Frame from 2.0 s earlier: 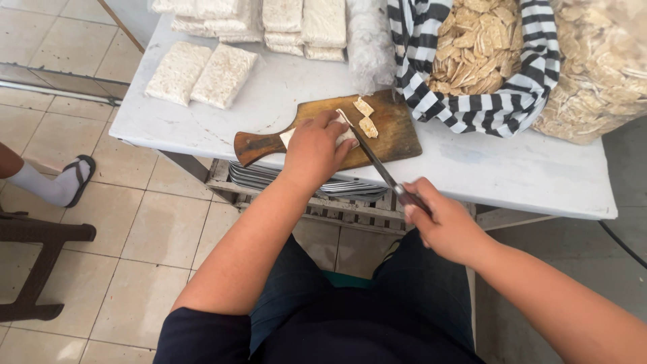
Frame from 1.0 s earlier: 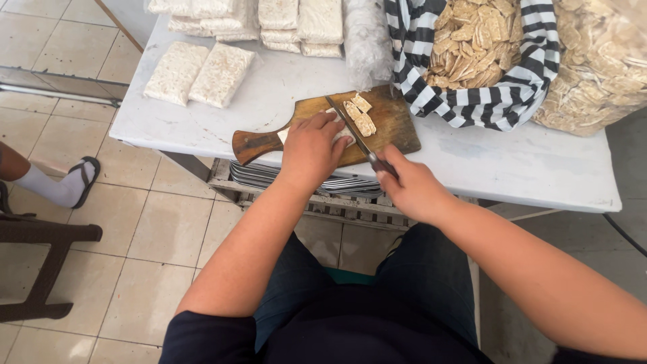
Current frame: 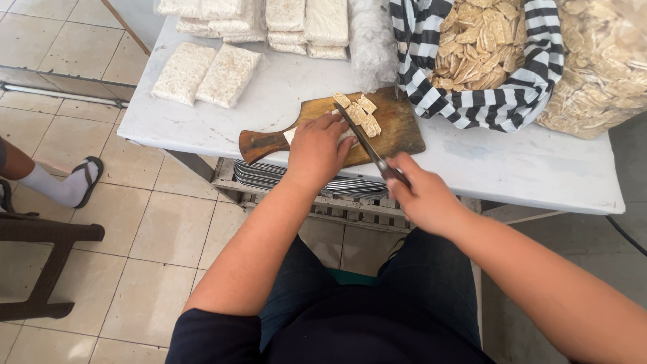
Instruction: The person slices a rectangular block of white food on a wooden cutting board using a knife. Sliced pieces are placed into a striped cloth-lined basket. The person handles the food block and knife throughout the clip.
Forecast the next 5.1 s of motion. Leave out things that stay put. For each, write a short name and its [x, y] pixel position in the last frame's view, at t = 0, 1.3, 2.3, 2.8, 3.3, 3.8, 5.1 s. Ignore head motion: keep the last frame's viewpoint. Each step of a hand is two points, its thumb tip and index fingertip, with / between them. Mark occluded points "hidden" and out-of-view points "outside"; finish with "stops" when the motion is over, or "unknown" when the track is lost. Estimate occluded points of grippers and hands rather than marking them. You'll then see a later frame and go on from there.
kitchen knife with dark handle: [373, 154] [383, 166] [397, 174] [375, 160] [407, 196] [385, 171] [377, 165]
right hand: [389, 183]/[386, 171] [402, 203]/[398, 186] [420, 212]/[414, 196] [389, 188]/[387, 176] [426, 227]/[423, 216] [404, 206]/[400, 190] [394, 200]/[391, 186]

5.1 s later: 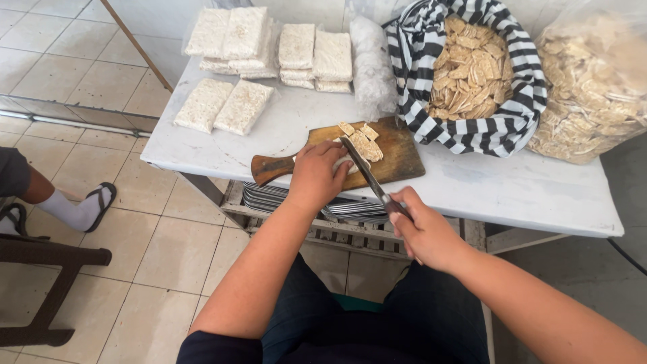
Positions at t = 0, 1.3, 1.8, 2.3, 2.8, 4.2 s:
kitchen knife with dark handle: [376, 186] [362, 174] [391, 205] [370, 186] [382, 202] [395, 188]
white tempeh block: [323, 160] [324, 159] [324, 160] [323, 159] [324, 159] [341, 166]
left hand: [348, 164]/[346, 153] [348, 163]/[345, 154] [349, 163]/[344, 156] [347, 162]/[343, 155] [348, 163]/[343, 154] [362, 131]/[364, 117]
right hand: [393, 218]/[390, 206] [375, 203]/[373, 192] [412, 241]/[407, 227] [382, 212]/[378, 202] [397, 230]/[393, 220] [412, 215]/[408, 200]

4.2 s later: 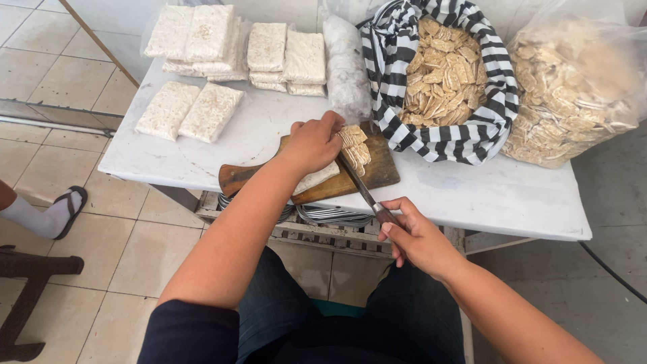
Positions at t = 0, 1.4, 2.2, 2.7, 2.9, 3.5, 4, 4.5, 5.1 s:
kitchen knife with dark handle: [369, 198] [368, 192] [354, 189] [342, 177] [354, 192] [356, 189] [342, 179] [374, 214] [353, 195]
left hand: [334, 139]/[337, 124] [329, 188]/[313, 145] [327, 172]/[320, 151] stops
right hand: [386, 227]/[382, 210] [387, 216]/[383, 202] [372, 218]/[369, 206] [353, 200]/[350, 191] [370, 219]/[366, 211] [374, 219]/[370, 209] [352, 199]/[350, 192] [393, 244]/[390, 238] [369, 223]/[366, 214]

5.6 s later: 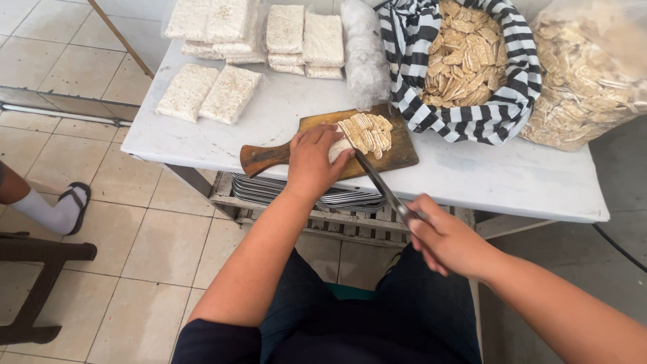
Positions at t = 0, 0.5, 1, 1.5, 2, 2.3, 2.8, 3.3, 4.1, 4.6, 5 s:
kitchen knife with dark handle: [391, 197] [376, 175] [362, 162] [390, 189] [374, 177] [358, 159] [390, 191] [366, 172] [375, 178] [357, 159] [396, 205]
right hand: [413, 224]/[407, 220] [392, 197]/[387, 192] [373, 181]/[371, 176] [410, 220]/[406, 215] [388, 201]/[385, 195] [369, 178]/[368, 176] [408, 218]/[407, 217] [382, 194]/[379, 189] [391, 203]/[389, 199] [368, 179]/[365, 174] [414, 224]/[413, 223]

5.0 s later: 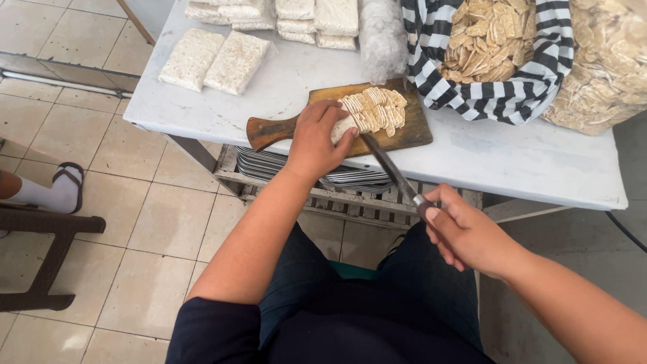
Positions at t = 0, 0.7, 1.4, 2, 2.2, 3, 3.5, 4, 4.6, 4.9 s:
kitchen knife with dark handle: [404, 187] [368, 143] [377, 151] [388, 148] [386, 150] [378, 146] [406, 182] [386, 155] [402, 183] [391, 160]
right hand: [423, 207]/[421, 207] [380, 166]/[378, 163] [390, 171]/[386, 169] [402, 172]/[398, 168] [402, 176]/[397, 171] [391, 169]/[388, 164] [427, 206]/[422, 205] [400, 182]/[398, 176] [420, 208]/[416, 201] [407, 189]/[404, 184]

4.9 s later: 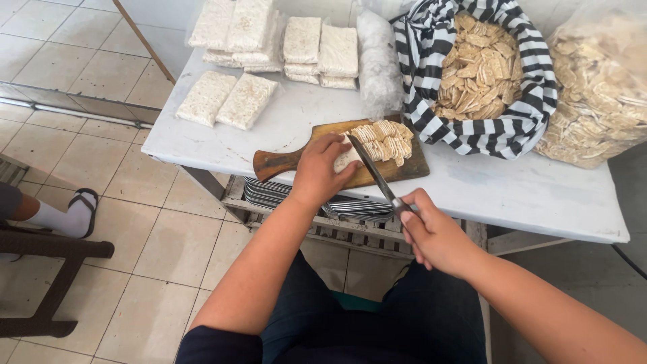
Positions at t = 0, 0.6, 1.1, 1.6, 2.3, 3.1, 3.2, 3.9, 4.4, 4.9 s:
kitchen knife with dark handle: [387, 190] [367, 168] [406, 211] [379, 187] [402, 207] [362, 170] [377, 189] [380, 186] [376, 183] [377, 189]
right hand: [403, 218]/[401, 213] [378, 189]/[377, 185] [423, 236]/[422, 233] [393, 211]/[390, 205] [421, 236]/[417, 230] [372, 189]/[372, 186] [392, 210]/[389, 207] stops

